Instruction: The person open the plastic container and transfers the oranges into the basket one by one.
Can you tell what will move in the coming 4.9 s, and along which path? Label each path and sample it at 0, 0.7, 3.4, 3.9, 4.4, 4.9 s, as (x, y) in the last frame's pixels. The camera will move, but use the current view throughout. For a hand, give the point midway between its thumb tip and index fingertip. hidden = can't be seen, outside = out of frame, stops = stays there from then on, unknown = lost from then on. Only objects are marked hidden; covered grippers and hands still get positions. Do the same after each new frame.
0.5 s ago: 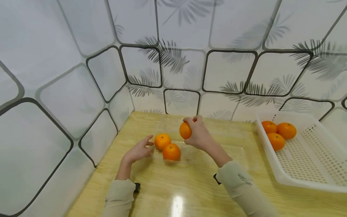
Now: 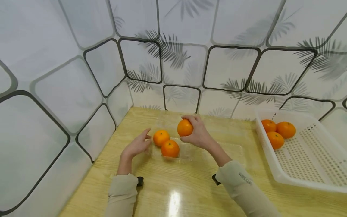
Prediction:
orange: (185, 128) (192, 124) (293, 144) stops
right hand: (181, 128) (189, 124) (287, 146) (294, 139) (288, 113) (229, 131)

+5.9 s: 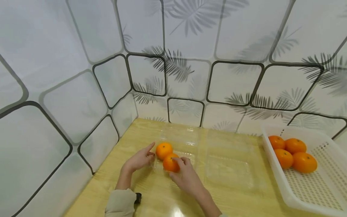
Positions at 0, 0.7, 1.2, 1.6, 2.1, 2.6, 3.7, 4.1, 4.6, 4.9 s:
right hand: (171, 165) (171, 167) (172, 167) (172, 166) (172, 166) (170, 161) (173, 158) stops

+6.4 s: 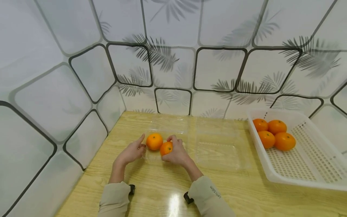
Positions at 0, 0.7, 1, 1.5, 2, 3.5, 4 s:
orange: (167, 149) (169, 149) (170, 148) (169, 148) (169, 146) (185, 132) (192, 130)
right hand: (164, 149) (167, 149) (167, 149) (166, 148) (165, 145) (182, 129) (190, 127)

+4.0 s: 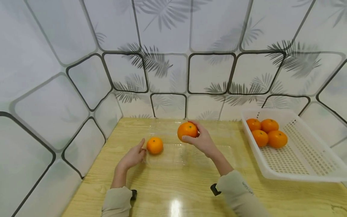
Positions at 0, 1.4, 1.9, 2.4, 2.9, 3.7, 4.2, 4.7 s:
orange: (188, 132) (224, 120) (236, 119) (247, 119) (261, 120) (270, 121) (270, 136) (268, 145)
right hand: (185, 129) (221, 116) (232, 115) (243, 114) (258, 114) (266, 120) (266, 135) (265, 145)

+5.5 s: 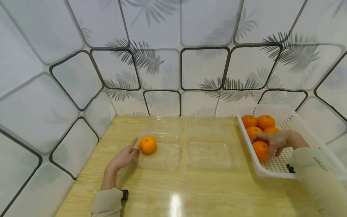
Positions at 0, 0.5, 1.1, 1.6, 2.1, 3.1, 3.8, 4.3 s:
right hand: (259, 151) (261, 147) (259, 138) (243, 120) (215, 123) (164, 135) (152, 142) (150, 142)

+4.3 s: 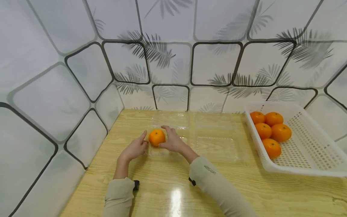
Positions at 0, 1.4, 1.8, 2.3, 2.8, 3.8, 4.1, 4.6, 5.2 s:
lighter orange: (157, 137) (158, 137) (158, 137) (159, 137) (162, 138) (187, 119) (202, 111) (231, 103) (272, 101)
right hand: (160, 136) (157, 137) (157, 136) (158, 137) (161, 138) (186, 120) (202, 110) (229, 103) (268, 99)

